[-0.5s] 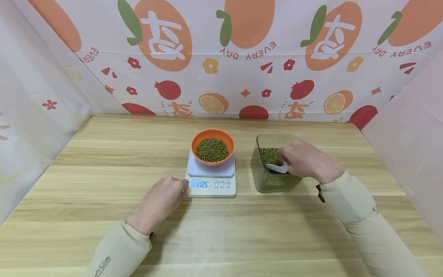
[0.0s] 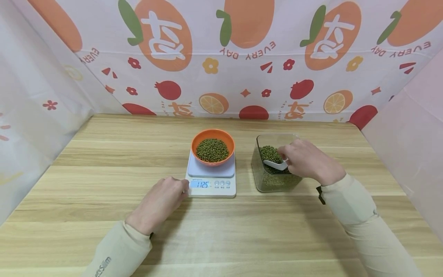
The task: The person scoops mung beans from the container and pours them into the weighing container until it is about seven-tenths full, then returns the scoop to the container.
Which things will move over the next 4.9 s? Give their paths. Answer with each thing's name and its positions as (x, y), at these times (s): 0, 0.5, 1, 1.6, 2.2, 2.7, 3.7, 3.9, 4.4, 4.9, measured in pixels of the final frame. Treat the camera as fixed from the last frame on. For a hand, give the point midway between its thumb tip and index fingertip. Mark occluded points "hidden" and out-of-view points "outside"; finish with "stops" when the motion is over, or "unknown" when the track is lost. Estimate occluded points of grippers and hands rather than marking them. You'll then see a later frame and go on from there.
white plastic scoop: (276, 162) (275, 159) (277, 155) (281, 147) (284, 139) (286, 136) (261, 124) (255, 122) (239, 123) (230, 134)
right hand: (279, 161) (280, 162) (286, 161) (290, 158) (292, 152) (293, 151) (270, 136) (264, 133) (247, 132) (237, 138)

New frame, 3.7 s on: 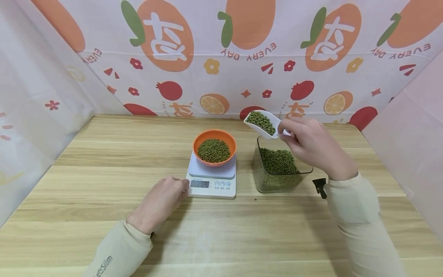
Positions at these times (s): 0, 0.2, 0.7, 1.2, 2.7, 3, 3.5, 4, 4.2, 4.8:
white plastic scoop: (262, 124) (256, 122) (241, 124) (231, 134) (225, 135) (222, 132) (221, 132) (230, 127) (237, 121) (257, 119)
right hand: (271, 136) (265, 133) (248, 132) (238, 138) (228, 135) (228, 134) (228, 135) (237, 133) (246, 128) (265, 127)

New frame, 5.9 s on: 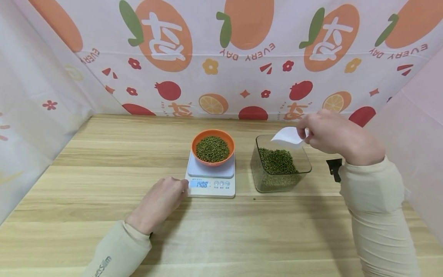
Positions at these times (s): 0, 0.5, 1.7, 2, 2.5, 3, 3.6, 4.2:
white plastic scoop: (288, 138) (286, 151) (280, 162) (279, 163) (277, 163) (277, 165) (275, 163) (274, 162)
right hand: (295, 139) (290, 147) (282, 158) (282, 159) (281, 160) (281, 163) (276, 163) (274, 163)

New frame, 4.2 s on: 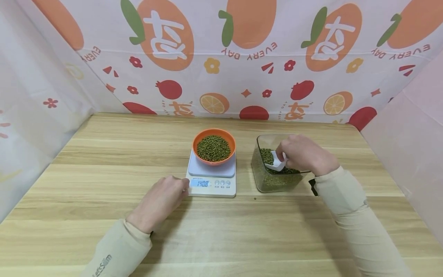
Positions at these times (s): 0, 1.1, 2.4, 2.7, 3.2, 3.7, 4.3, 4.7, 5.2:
white plastic scoop: (275, 162) (273, 159) (282, 148) (287, 143) (291, 134) (281, 121) (249, 115) (239, 123) (233, 134)
right hand: (275, 162) (275, 161) (288, 158) (293, 155) (298, 149) (289, 136) (257, 125) (245, 129) (238, 137)

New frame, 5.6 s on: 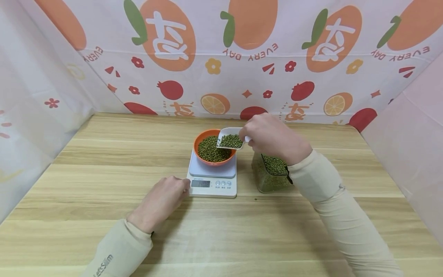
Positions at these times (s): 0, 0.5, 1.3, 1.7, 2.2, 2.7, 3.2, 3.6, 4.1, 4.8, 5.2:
white plastic scoop: (231, 138) (230, 139) (234, 132) (232, 130) (245, 126) (279, 125) (293, 139) (297, 154) (297, 163) (290, 168) (289, 168)
right hand: (235, 141) (237, 140) (239, 131) (236, 130) (251, 128) (288, 127) (299, 137) (299, 146) (294, 144) (284, 151) (287, 153)

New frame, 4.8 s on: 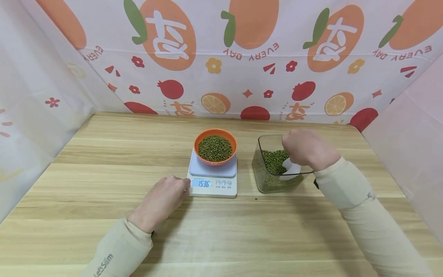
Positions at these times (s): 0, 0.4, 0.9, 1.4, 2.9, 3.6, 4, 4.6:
white plastic scoop: (291, 168) (289, 168) (289, 168) (289, 166) (281, 162) (279, 160) stops

